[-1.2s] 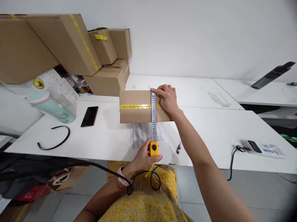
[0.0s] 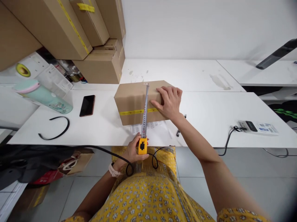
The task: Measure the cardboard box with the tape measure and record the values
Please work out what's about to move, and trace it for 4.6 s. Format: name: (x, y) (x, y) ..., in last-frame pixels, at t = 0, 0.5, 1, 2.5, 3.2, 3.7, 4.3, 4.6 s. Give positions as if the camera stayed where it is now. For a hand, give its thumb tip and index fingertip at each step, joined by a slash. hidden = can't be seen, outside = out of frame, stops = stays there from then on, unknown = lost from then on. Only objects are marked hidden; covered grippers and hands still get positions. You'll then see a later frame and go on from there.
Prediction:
yellow tape measure: (142, 146) (144, 147) (145, 143) (146, 87) stops
cardboard box with yellow tape: (144, 102) (142, 95) (156, 92) stops
black and clear pen: (180, 128) (180, 128) (180, 128) (187, 132) (189, 125) (187, 124) stops
left hand: (148, 156)/(146, 141) (149, 157)/(147, 140) (150, 155)/(141, 128) (160, 140)/(166, 123) (163, 127)/(167, 126) (161, 124)/(167, 128) stops
right hand: (151, 102)/(155, 90) (164, 92)/(154, 86) (162, 131)/(164, 139) (171, 127)/(171, 131) (173, 123)/(175, 124) (171, 124)/(175, 127) stops

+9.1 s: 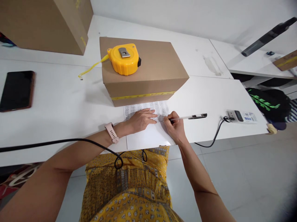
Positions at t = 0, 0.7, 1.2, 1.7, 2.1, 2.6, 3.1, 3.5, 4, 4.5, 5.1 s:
yellow tape measure: (125, 60) (125, 60) (125, 52) (169, 81) (41, 47) (62, 64) (75, 63) (99, 99) (165, 111) (167, 107) (110, 110)
left hand: (148, 119)/(156, 123) (141, 120)/(150, 126) (136, 67)/(128, 46) (184, 74)/(171, 51) (45, 18)/(62, 45) (66, 50)/(77, 63) (83, 46)/(91, 65) (106, 104)/(115, 108) (198, 99)/(179, 106) (197, 93)/(186, 103) (113, 108)/(108, 99)
right hand: (164, 118)/(169, 122) (191, 110)/(188, 101) (192, 110)/(187, 105) (235, 52)/(189, 88) (220, 44)/(224, 53) (176, 52)/(180, 60) (172, 56)/(173, 67) (194, 14)/(195, 35) (147, 30)/(152, 42) (147, 38)/(149, 49) (194, 64)/(180, 67)

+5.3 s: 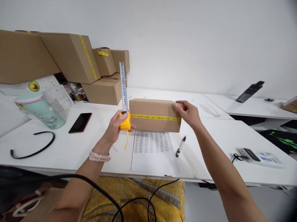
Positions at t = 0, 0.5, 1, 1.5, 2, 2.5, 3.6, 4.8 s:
yellow tape measure: (125, 121) (153, 144) (158, 147) (158, 152) (154, 164) (151, 192) (127, 151) (127, 151)
cardboard box with yellow tape: (155, 115) (154, 106) (155, 106) (155, 106) (154, 120) (153, 117) stops
black and clear pen: (181, 146) (181, 146) (181, 146) (181, 146) (181, 146) (181, 146) (204, 154) (190, 149)
left hand: (130, 114)/(130, 113) (160, 140)/(156, 139) (163, 141)/(161, 141) (164, 149)/(160, 146) (160, 171)/(158, 160) (158, 218)/(159, 183) (151, 166)/(153, 152) (170, 171)/(173, 161)
right hand: (174, 105)/(175, 105) (171, 94)/(166, 88) (168, 97)/(160, 91) (165, 95)/(163, 90) (164, 126)/(163, 120) (216, 148)/(205, 144) (198, 155)/(201, 150) (172, 144)/(177, 150)

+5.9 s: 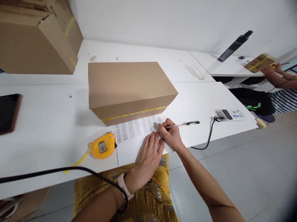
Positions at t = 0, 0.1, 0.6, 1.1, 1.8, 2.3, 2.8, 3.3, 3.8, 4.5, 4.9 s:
black and clear pen: (180, 125) (180, 125) (180, 125) (181, 125) (182, 125) (181, 125) (181, 125) (181, 125) (182, 125) (182, 125) (186, 133)
left hand: (158, 150)/(161, 139) (158, 150)/(162, 138) (159, 149)/(161, 138) (160, 149)/(161, 138) (160, 149)/(161, 138) (160, 149)/(161, 138) (160, 149)/(161, 138) (160, 149)/(161, 138) (160, 150)/(162, 138) (160, 149)/(161, 138) (155, 157)/(159, 146)
right hand: (159, 124)/(164, 130) (159, 123)/(165, 129) (159, 124)/(164, 129) (159, 124)/(165, 129) (161, 124)/(166, 129) (160, 124)/(165, 129) (161, 124)/(166, 129) (161, 124)/(166, 129) (162, 124)/(166, 129) (162, 124)/(167, 129) (178, 118)/(176, 117)

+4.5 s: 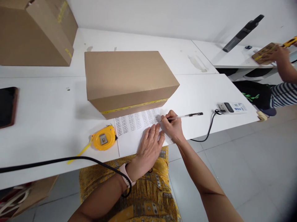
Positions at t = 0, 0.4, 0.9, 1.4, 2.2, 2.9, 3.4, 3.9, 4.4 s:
yellow tape measure: (104, 138) (104, 138) (108, 142) (114, 148) (46, 52) (62, 67) (58, 67) (104, 148) (157, 127)
cardboard box with yellow tape: (129, 82) (129, 82) (129, 82) (129, 82) (129, 82) (136, 83) (135, 82) (131, 79) (131, 79)
black and clear pen: (183, 117) (187, 126) (194, 138) (194, 138) (194, 138) (194, 138) (194, 138) (194, 138) hidden
left hand: (160, 142)/(161, 131) (155, 149)/(159, 138) (118, 146)/(108, 131) (122, 152)/(114, 121) (51, 32)/(67, 48) (57, 40)/(78, 62) (57, 46)/(71, 63) (111, 154)/(124, 133) (157, 101)/(157, 109)
right hand: (162, 117)/(167, 122) (179, 111)/(176, 110) (180, 119)/(174, 113) (167, 126)/(167, 127) (165, 64)/(168, 71) (161, 60)/(166, 69) (161, 60)/(167, 69) (169, 32)/(174, 47) (147, 20)/(136, 38)

